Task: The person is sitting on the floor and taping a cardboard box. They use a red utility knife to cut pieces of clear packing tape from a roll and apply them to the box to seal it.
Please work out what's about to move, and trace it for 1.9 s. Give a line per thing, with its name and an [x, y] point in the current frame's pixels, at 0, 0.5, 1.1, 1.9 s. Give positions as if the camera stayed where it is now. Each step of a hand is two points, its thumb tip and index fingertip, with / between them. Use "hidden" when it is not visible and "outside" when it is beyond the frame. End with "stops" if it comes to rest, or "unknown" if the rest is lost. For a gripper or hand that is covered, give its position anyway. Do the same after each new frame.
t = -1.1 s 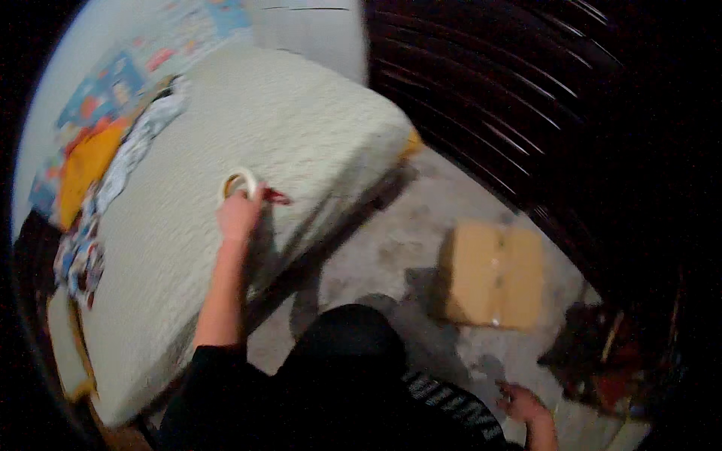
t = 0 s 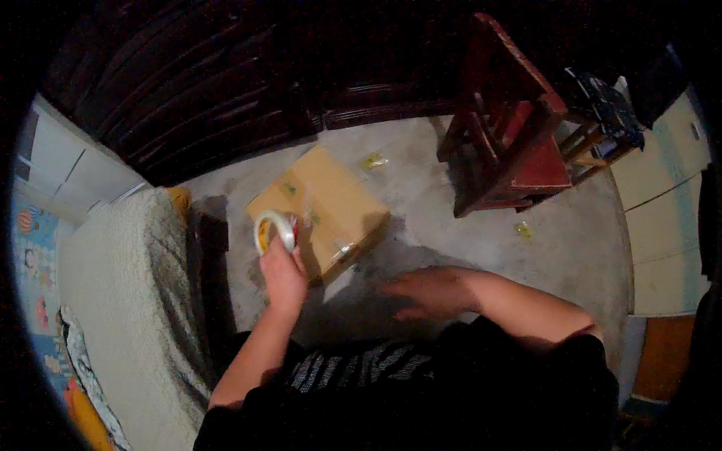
roll of clear packing tape: [273, 232] [300, 218] [297, 214] [249, 237]
red utility knife: [296, 233] [325, 226] [318, 222] [265, 258]
left hand: [296, 252]/[283, 236] [316, 241]/[309, 225] [314, 233]/[304, 222] [274, 263]/[241, 250]
right hand: [402, 318]/[384, 289] [412, 315]/[401, 292] [413, 307]/[404, 281] [449, 316]/[443, 292]

